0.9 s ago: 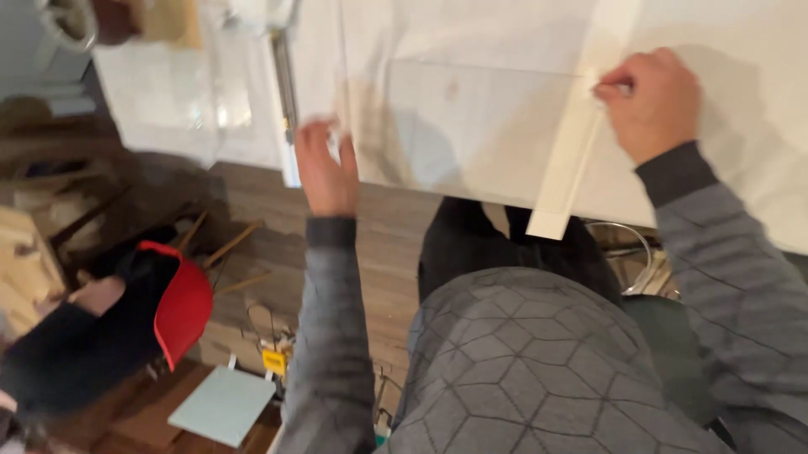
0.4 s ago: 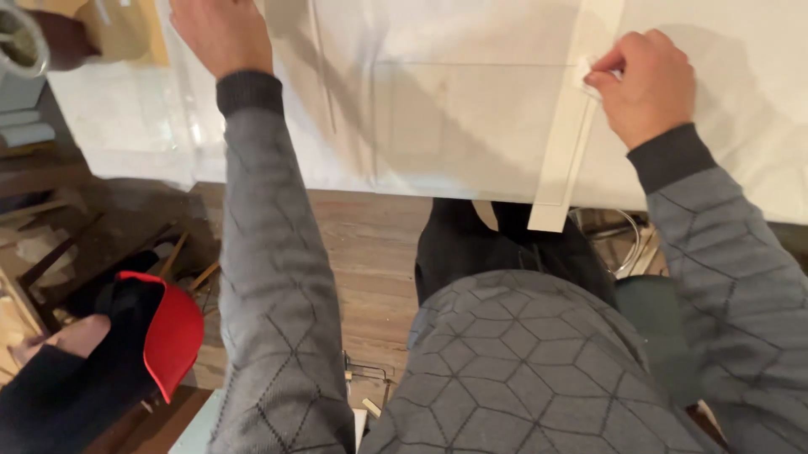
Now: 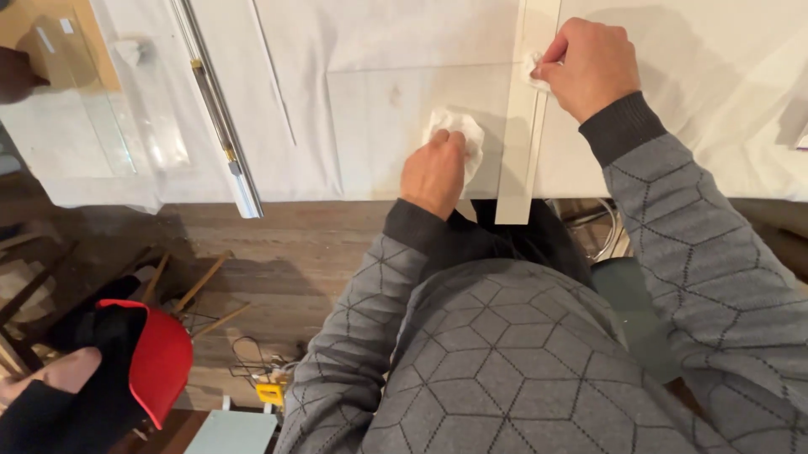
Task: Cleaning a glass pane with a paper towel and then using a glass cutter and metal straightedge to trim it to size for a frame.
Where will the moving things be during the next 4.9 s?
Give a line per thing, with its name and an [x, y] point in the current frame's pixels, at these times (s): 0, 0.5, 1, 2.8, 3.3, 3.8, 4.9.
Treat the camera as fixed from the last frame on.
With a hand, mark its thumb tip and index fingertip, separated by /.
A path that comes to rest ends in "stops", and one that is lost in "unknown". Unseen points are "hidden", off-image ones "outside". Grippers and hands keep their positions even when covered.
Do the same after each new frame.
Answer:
large crumpled white paper towel: [457, 136] [464, 126] [471, 112] [471, 121] [471, 113] stops
small white paper towel wad: [537, 69] [542, 67] [541, 114] [549, 46] [544, 164] [570, 176] [546, 86]
left hand: [463, 149]/[454, 152] [460, 137]/[457, 137] [472, 122]/[463, 126] stops
right hand: [537, 68]/[557, 66] [544, 70]/[558, 70] [542, 120]/[561, 121] [552, 36]/[566, 36] [544, 161]/[554, 160] [576, 178]/[583, 169] [548, 82]/[556, 88]

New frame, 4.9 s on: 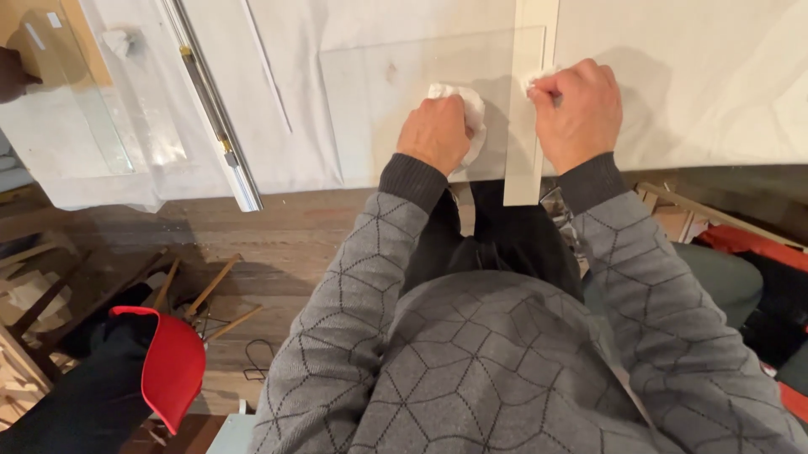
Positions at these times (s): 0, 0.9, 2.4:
large crumpled white paper towel: [462, 113] [463, 111] [385, 276]
small white paper towel wad: [535, 84] [544, 43] [553, 270]
left hand: [463, 125]/[457, 124] [463, 127]/[457, 126] [392, 279]/[380, 283]
right hand: [538, 80]/[546, 86] [547, 60]/[554, 70] [565, 276]/[556, 264]

